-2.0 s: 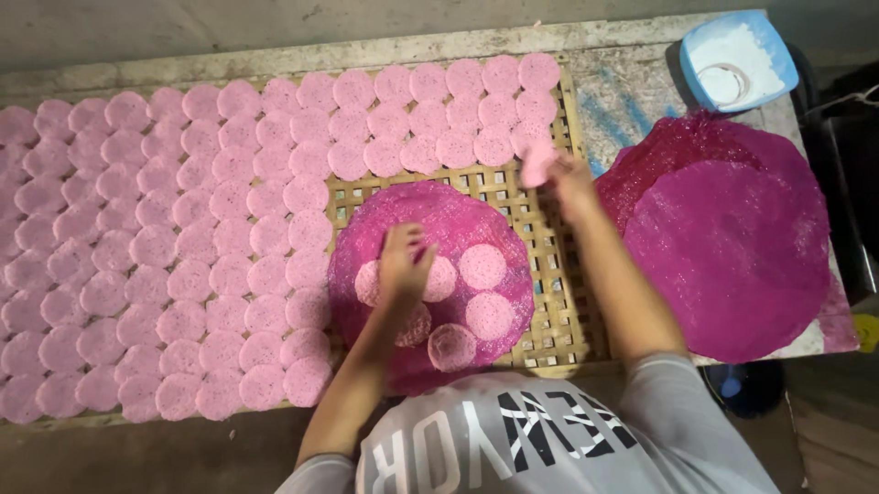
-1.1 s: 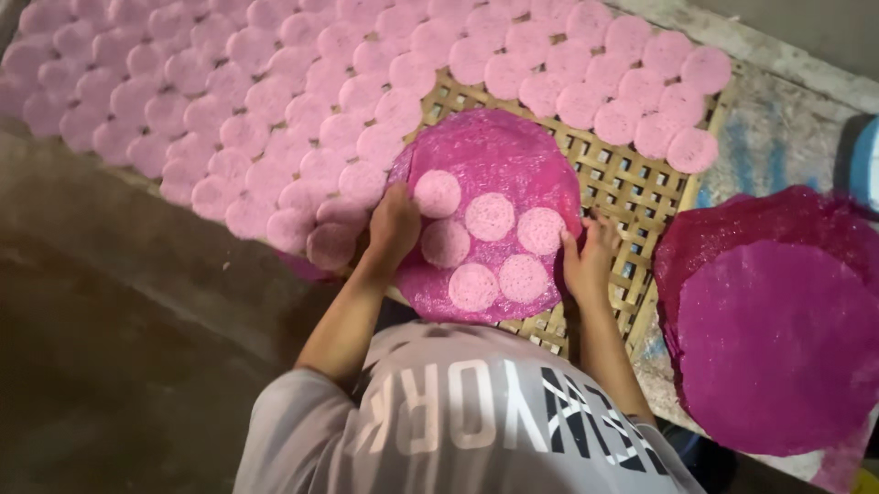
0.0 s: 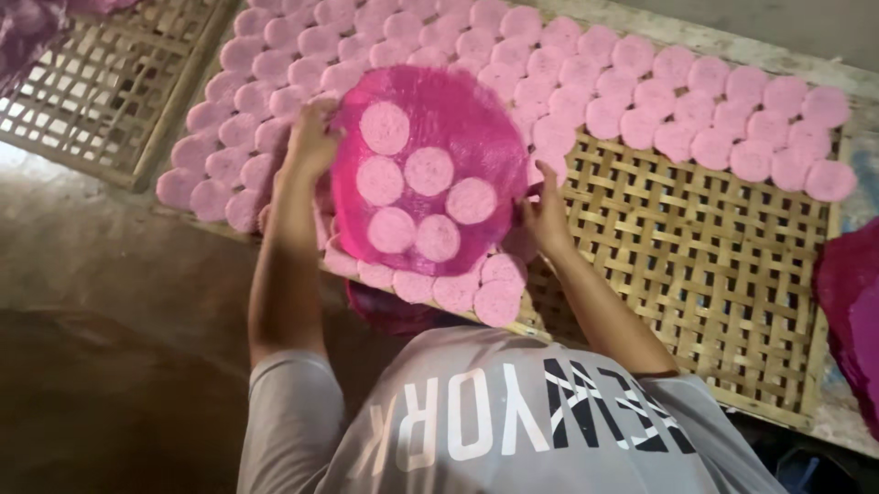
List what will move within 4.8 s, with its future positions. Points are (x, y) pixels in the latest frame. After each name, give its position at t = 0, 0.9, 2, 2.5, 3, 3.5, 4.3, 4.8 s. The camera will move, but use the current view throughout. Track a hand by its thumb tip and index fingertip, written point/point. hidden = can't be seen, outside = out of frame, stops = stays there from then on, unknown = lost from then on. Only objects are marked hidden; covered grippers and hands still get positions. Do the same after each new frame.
round magenta mesh sheet: (427, 170) (311, 201) stops
pink dough disc: (385, 128) (337, 133) (352, 132) (353, 129) (452, 237) (411, 234) (391, 247) (391, 247)
pink dough disc: (429, 170) (389, 183) (544, 207) (505, 222) stops
pink dough disc: (471, 200) (561, 164) (537, 190) stops
pink dough disc: (437, 237) (379, 240) (379, 240) (379, 240) (339, 250) (301, 260) (398, 297) (399, 290)
pink dough disc: (391, 229) (335, 231) (335, 231) (335, 231) (335, 231) (335, 231) (231, 256) (246, 266)
pink dough disc: (379, 180) (251, 202) stops
left hand: (346, 136)/(329, 98) (376, 176)/(371, 158) (352, 134)/(331, 111) (362, 146)/(357, 133) (357, 219)/(356, 193) (296, 243)/(293, 231) (230, 254)/(229, 232) (239, 275)/(234, 267)
right hand: (528, 198)/(543, 164) (567, 150)/(571, 144) (540, 182)/(546, 171) (509, 174)/(518, 160) (471, 247)/(473, 232) (432, 240)/(447, 221) (394, 294)/(401, 277) (362, 294)/(370, 275)

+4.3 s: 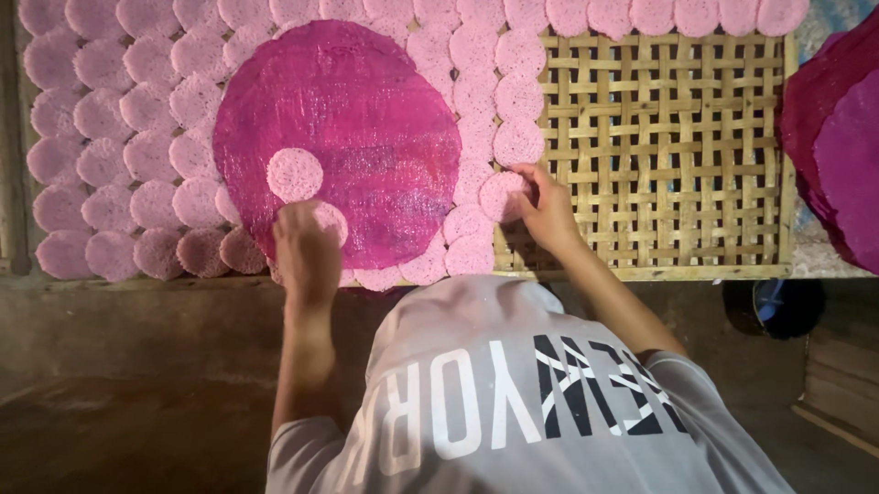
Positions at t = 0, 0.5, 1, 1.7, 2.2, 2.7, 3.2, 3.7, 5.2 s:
round magenta mesh sheet: (338, 145) (338, 145) (338, 145) (338, 145) (338, 145) (338, 145) (344, 134) (478, 118) outside
pink dough disc: (504, 196) (522, 186) (525, 178) stops
pink dough disc: (324, 224) (347, 228) (404, 224) (482, 220) (544, 216) (557, 177) stops
pink dough disc: (294, 174) (294, 174) (302, 166) (215, 161) (294, 150) (494, 201) (521, 260) hidden (555, 211)
left hand: (329, 222)/(315, 199) (351, 239)/(344, 232) (352, 190)/(309, 160) (198, 191)/(192, 185) (269, 170)/(267, 151) (464, 191)/(477, 186) (473, 206)/(453, 156) (561, 186)/(584, 151) outside
right hand: (516, 193)/(516, 172) (502, 203)/(503, 181) (547, 202)/(540, 188) (490, 223)/(488, 199) (559, 216)/(565, 200) (538, 208)/(524, 196) (535, 263)/(537, 244) (625, 199)/(610, 165) (690, 28)/(671, 14)

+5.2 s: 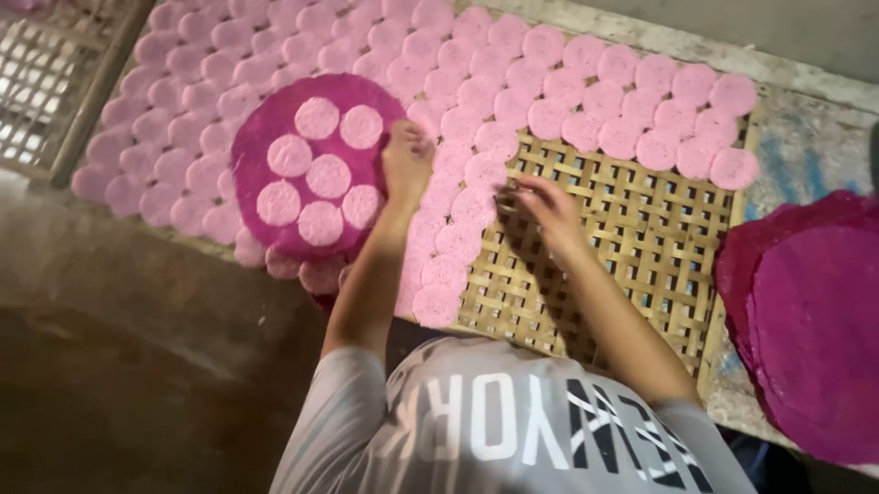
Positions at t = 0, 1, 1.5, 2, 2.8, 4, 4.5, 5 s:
pink dough disc: (416, 137) (489, 166) (494, 156) stops
pink dough disc: (360, 126) (374, 142) (518, 172) (528, 167) stops
pink dough disc: (317, 118) (317, 118) (317, 118) (318, 104) (563, 173) hidden hidden (511, 167)
pink dough disc: (288, 155) (288, 155) (288, 155) (288, 155) (288, 155) (253, 150) (301, 139) (563, 199)
pink dough disc: (328, 176) (328, 176) (328, 176) (328, 176) (328, 176) (328, 176) (328, 176) (213, 175)
pink dough disc: (363, 206) (363, 206) (363, 206) (363, 206) (328, 199) (604, 174) (531, 173) (531, 173)
left hand: (432, 140)/(420, 129) (369, 147)/(370, 137) (269, 128)/(242, 109) (330, 128)/(326, 114) (309, 197)/(312, 192) (271, 162)/(252, 151) (312, 153)/(304, 143) (256, 174)/(246, 156)
right hand: (523, 198)/(517, 184) (460, 169)/(461, 161) (524, 177)/(530, 159) (495, 168)/(496, 156) (566, 175)/(580, 158) (618, 181)/(634, 160) (462, 204)/(466, 187) (575, 201)/(584, 188)

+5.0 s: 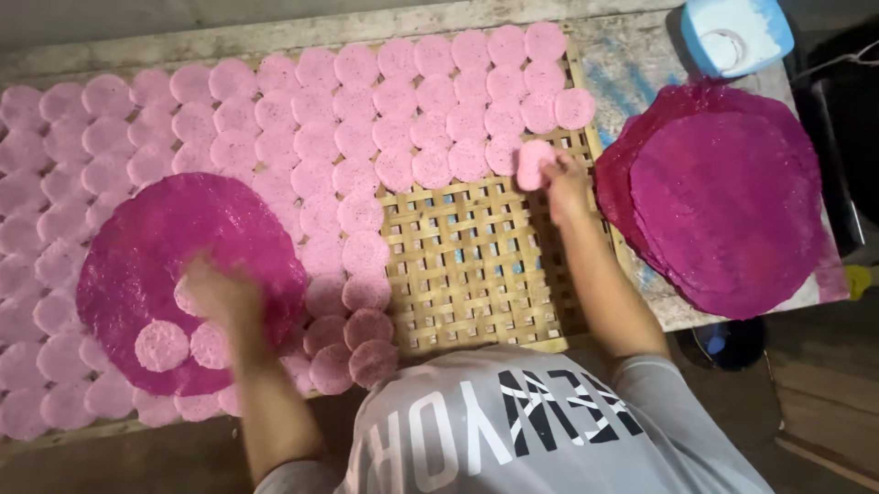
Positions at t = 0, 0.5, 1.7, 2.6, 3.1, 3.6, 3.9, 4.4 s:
round magenta mesh sheet: (191, 283) (191, 283) (191, 283) (191, 283) (191, 283) (191, 283) (191, 283) (205, 298)
pink dough disc: (536, 165) (564, 141) hidden hidden hidden hidden hidden hidden
pink dough disc: (195, 292) (266, 238) (618, 125) (528, 204) stops
pink dough disc: (161, 346) (161, 346) (161, 346) (161, 346) (136, 380) (208, 351) (376, 297) (392, 286)
pink dough disc: (213, 344) (213, 344) (213, 344) (281, 303) (393, 225) (407, 217) stops
left hand: (237, 271)/(216, 259) (276, 243)/(263, 239) (594, 145)/(594, 123) (290, 320)/(263, 317) (146, 378)/(110, 380) (220, 362)/(203, 354) (353, 357)/(320, 326) (275, 334)/(263, 323)
right hand: (541, 162)/(542, 148) (564, 150)/(584, 117) (631, 122)/(635, 106) (333, 317)/(317, 311) (380, 244)/(375, 224) (328, 300)/(328, 289) (364, 303)/(360, 290) (392, 294)/(387, 264)

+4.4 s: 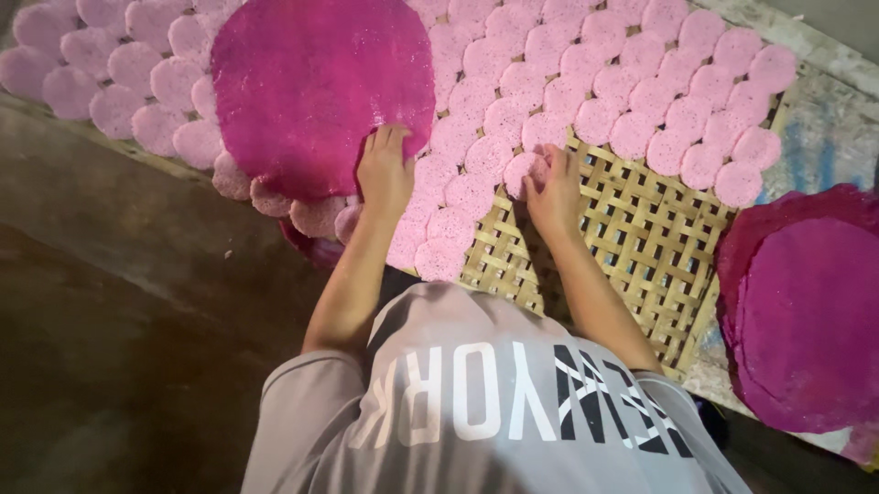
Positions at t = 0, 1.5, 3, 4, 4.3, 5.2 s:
left hand: (410, 151)/(407, 134) (467, 296)/(472, 274) outside outside outside outside
right hand: (526, 180)/(546, 148) (676, 269)/(709, 277) outside outside outside outside

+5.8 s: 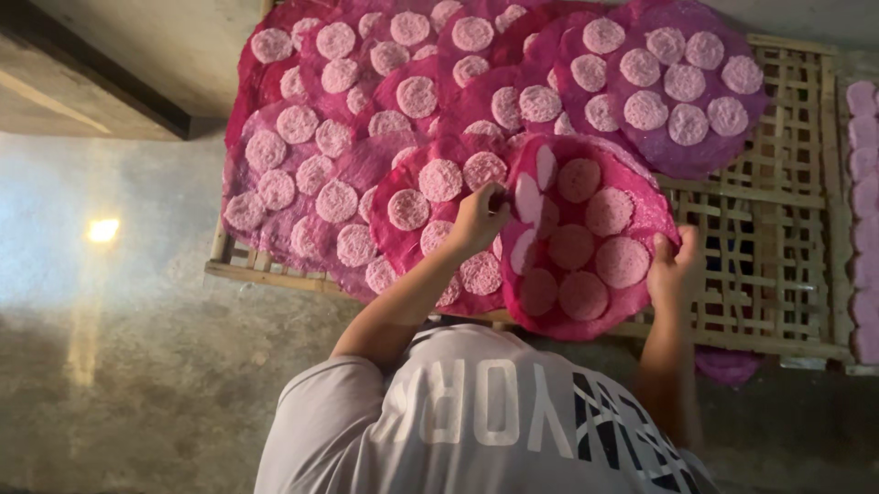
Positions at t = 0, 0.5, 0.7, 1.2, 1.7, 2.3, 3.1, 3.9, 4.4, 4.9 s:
round magenta mesh sheet: (588, 236) (677, 305) (768, 380) outside outside outside outside stops
pink dough disc: (527, 199) (636, 239) (733, 301) outside outside outside outside stops
pink dough disc: (545, 167) (668, 209) (784, 287) outside outside outside outside stops
pink dough disc: (578, 180) (678, 229) (777, 307) outside outside outside outside outside outside outside
pink dough disc: (544, 217) (668, 293) (727, 329) outside outside outside outside stops
pink dough disc: (523, 251) (606, 299) (683, 355) outside outside outside outside stops
pink dough disc: (538, 292) (609, 349) (681, 410) outside outside outside outside stops
pink dough disc: (570, 246) (667, 307) (757, 383) outside outside outside outside stops
pink dough disc: (584, 295) (660, 364) (734, 440) outside outside outside outside stops
pink dough disc: (622, 261) (700, 335) (773, 413) outside outside outside outside outside outside outside
pink dough disc: (608, 211) (676, 269) (754, 340) outside outside outside outside outside outside hidden
left hand: (505, 207)/(502, 194) (586, 242)/(583, 234) (655, 280)/(656, 275) outside outside outside outside outside outside outside
right hand: (659, 235)/(670, 234) (738, 316)/(752, 314) (812, 395)/(812, 397) outside outside outside outside outside outside outside

